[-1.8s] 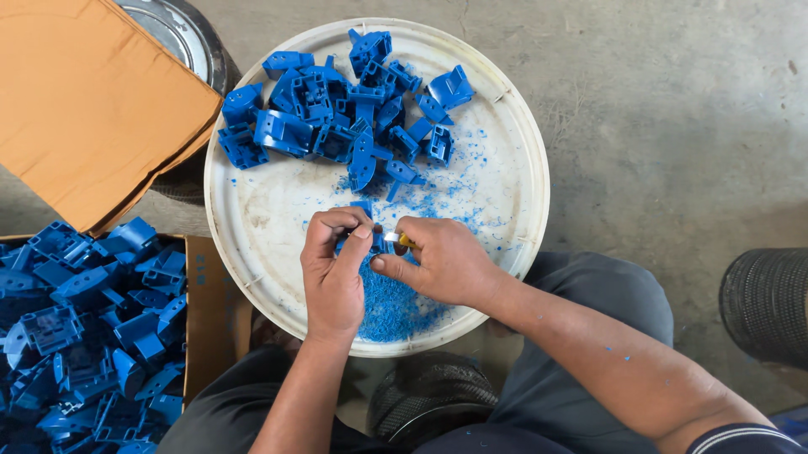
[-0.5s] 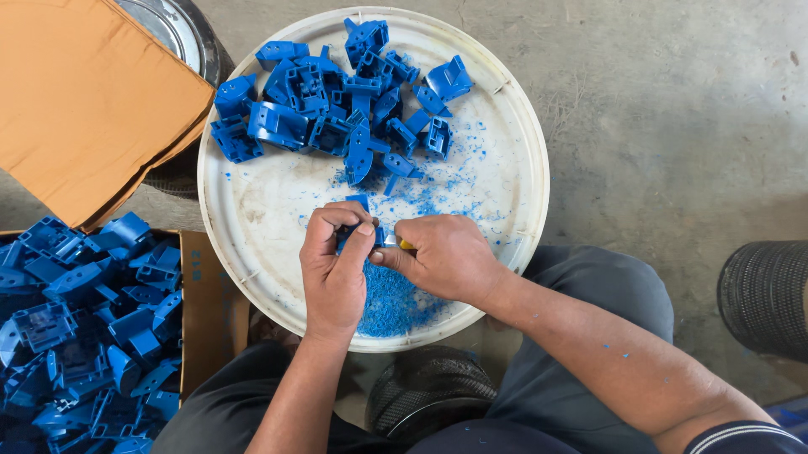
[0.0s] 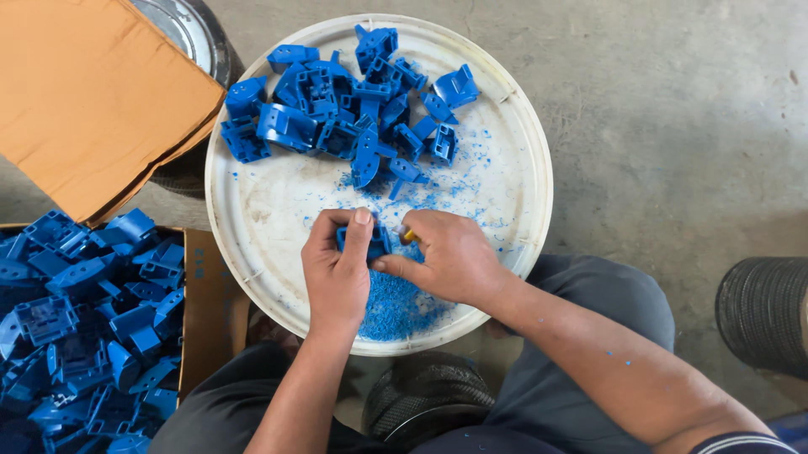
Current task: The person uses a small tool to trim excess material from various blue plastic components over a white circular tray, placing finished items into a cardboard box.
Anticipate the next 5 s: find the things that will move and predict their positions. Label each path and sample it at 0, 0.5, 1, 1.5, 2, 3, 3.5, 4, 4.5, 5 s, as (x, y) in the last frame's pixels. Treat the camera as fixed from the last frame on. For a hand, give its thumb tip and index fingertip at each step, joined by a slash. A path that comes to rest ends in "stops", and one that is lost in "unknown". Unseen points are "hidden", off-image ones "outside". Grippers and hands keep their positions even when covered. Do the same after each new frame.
blue plastic component: (370, 241) (373, 252) (375, 255) (375, 252) (373, 251) (372, 249) (371, 248) (367, 244) (358, 228) (359, 229)
yellow-handled trimming knife: (409, 236) (404, 242) (402, 243) (401, 256) (403, 253) (402, 254) (401, 259) (408, 268) (394, 226) (412, 234)
left hand: (364, 217)/(368, 228) (366, 216)/(370, 241) (365, 215)/(371, 239) (363, 213)/(367, 238) (364, 212)/(367, 238) (360, 211)/(365, 237) (356, 208)/(363, 233) (340, 206)/(350, 231) (320, 203)/(331, 204) (339, 203)/(337, 201)
right hand: (377, 270)/(413, 244) (375, 288)/(411, 249) (375, 310)/(413, 248) (373, 300)/(410, 259) (373, 299)/(409, 256) (373, 295)/(412, 257) (373, 294)/(409, 261) (377, 284)/(421, 272) (401, 224)/(397, 227) (387, 250)/(391, 223)

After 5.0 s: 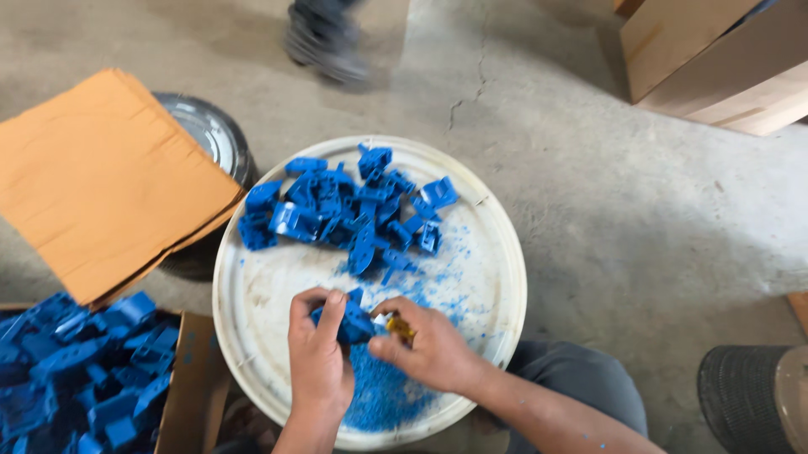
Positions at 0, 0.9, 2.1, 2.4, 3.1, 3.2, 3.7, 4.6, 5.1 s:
blue plastic component: (350, 322) (359, 314) (364, 314) (366, 326) (375, 339) (371, 334) (358, 319) stops
left hand: (333, 298)/(331, 295) (333, 304)/(340, 302) (341, 302)/(347, 309) (343, 299)/(352, 314) (360, 301)/(363, 320) (357, 297)/(360, 316) (334, 286)/(342, 303) (352, 288)/(348, 304) (355, 288)/(348, 315)
right hand: (374, 341)/(378, 315) (371, 345)/(397, 317) (373, 338)/(409, 336) (392, 314)/(403, 326) (387, 316)/(398, 315) (387, 319)/(398, 319) (383, 349)/(389, 318) (376, 347)/(398, 323) (375, 352)/(392, 318)

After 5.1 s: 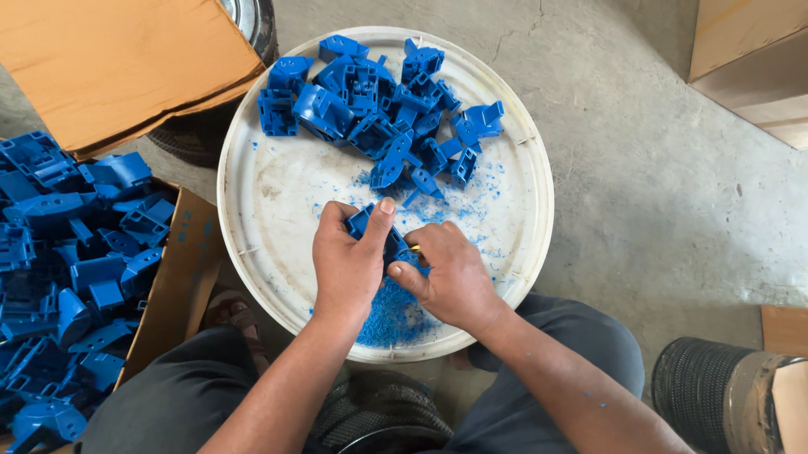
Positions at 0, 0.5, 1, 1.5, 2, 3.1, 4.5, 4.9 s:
yellow-handled trimming knife: (417, 248) (418, 250) (419, 249) (418, 250) (416, 254) (418, 255) (415, 274) (436, 241)
left hand: (385, 201)/(367, 228) (394, 206)/(373, 231) (386, 203)/(372, 228) (386, 202)/(373, 228) (389, 206)/(374, 231) (393, 210)/(370, 237) (385, 206)/(377, 224) (391, 206)/(378, 203)
right hand: (387, 274)/(410, 245) (387, 285)/(413, 245) (388, 284)/(414, 251) (387, 283)/(414, 253) (387, 280)/(412, 257) (387, 290)/(411, 253) (382, 293)/(420, 274) (412, 247)/(419, 244)

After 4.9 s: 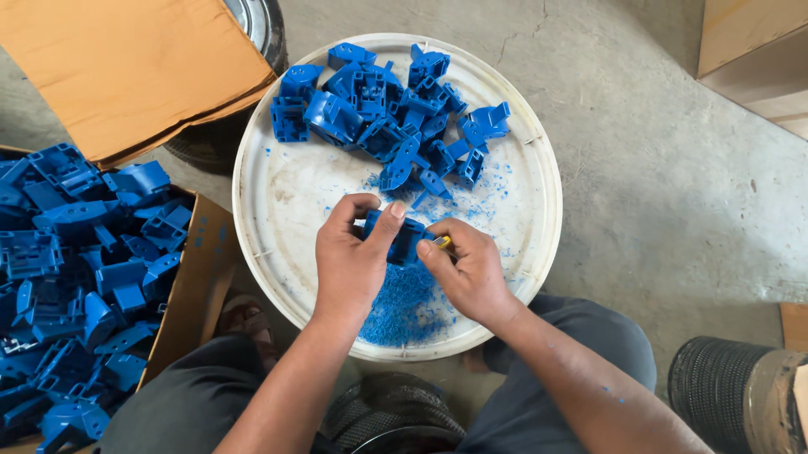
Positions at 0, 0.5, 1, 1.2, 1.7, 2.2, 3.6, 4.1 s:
blue plastic component: (398, 236) (395, 265) (391, 271) stops
yellow-handled trimming knife: (443, 242) (430, 251) (417, 260) (414, 263) (413, 265) (413, 267) (411, 273) (413, 277)
left hand: (397, 208)/(385, 206) (390, 206)/(392, 218) (389, 213)/(386, 221) (392, 216)/(387, 223) (393, 218)/(385, 225) stops
right hand: (419, 248)/(427, 245) (422, 246)/(408, 243) (391, 305)/(407, 259) (381, 319)/(405, 263) (379, 320)/(410, 271) (379, 320)/(412, 274) (376, 314)/(416, 280) (377, 313)/(417, 280)

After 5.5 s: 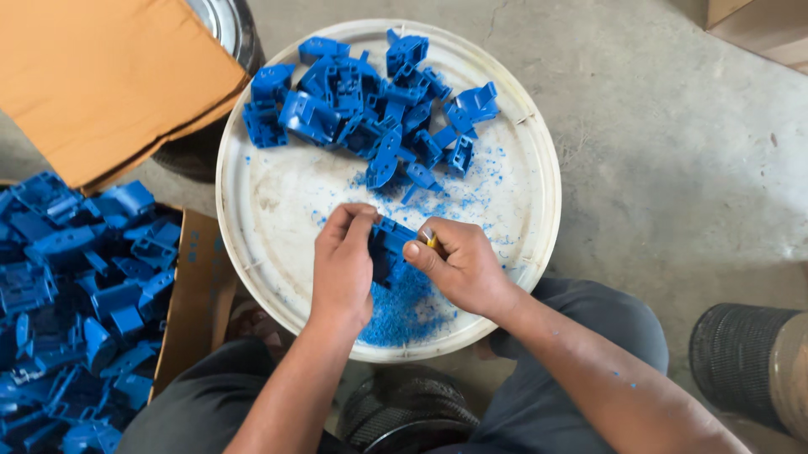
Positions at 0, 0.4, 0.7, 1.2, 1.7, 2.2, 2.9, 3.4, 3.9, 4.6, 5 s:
blue plastic component: (389, 247) (387, 255) (388, 256) (390, 253) (381, 244) (386, 230) (384, 230) (380, 244) (382, 247) (388, 246) (382, 241)
yellow-handled trimming knife: (432, 241) (419, 242) (416, 245) (411, 256) (415, 253) (418, 245) (417, 255) (403, 253) (401, 256) (405, 250) (413, 246)
left hand: (366, 208)/(373, 214) (368, 210)/(377, 230) (371, 213)/(378, 235) (373, 209)/(372, 245) (361, 206)/(368, 234) (384, 233)/(380, 235) (389, 228)/(382, 235) (363, 198)/(370, 227) (372, 201)/(373, 232) (376, 205)/(374, 235) (376, 200)/(383, 219)
right hand: (401, 252)/(427, 260) (384, 291)/(420, 246) (382, 299)/(420, 249) (379, 290)/(419, 261) (386, 270)/(425, 268) (382, 266)/(426, 262) (388, 262)/(427, 266) (411, 252)/(405, 249) (401, 259)/(401, 251) (398, 262)/(401, 238) (423, 228)/(416, 219)

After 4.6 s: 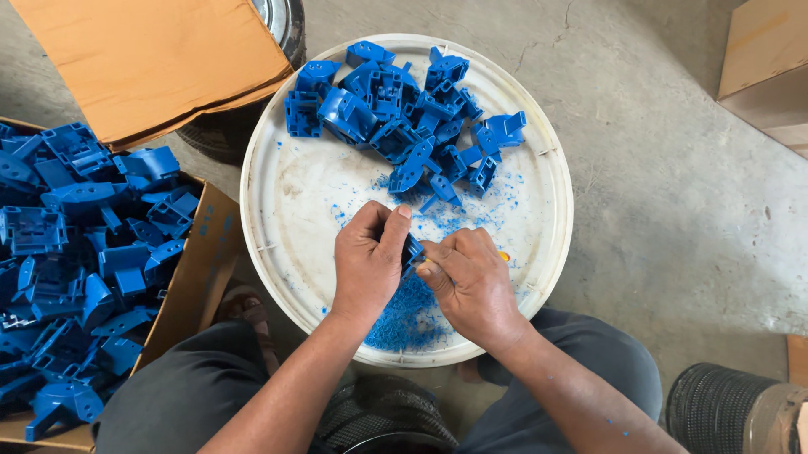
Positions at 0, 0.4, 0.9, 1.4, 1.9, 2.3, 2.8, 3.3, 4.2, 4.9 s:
yellow-handled trimming knife: (425, 259) (433, 257) (442, 255) (439, 258) (434, 263) (433, 267) (428, 272) (426, 282) stops
left hand: (405, 211)/(398, 239) (408, 206)/(409, 225) (420, 217)/(411, 239) (422, 219)/(412, 243) (420, 219)/(411, 243) (419, 218)/(410, 242) (415, 216)/(407, 240) (409, 211)/(402, 238) (408, 214)/(402, 239) (399, 209)/(394, 239)
right hand: (418, 269)/(423, 247) (447, 240)/(439, 232) (403, 300)/(433, 256) (401, 302)/(433, 260) (395, 311)/(437, 268) (394, 306)/(439, 275) (393, 311)/(436, 281) (390, 302)/(433, 287) stops

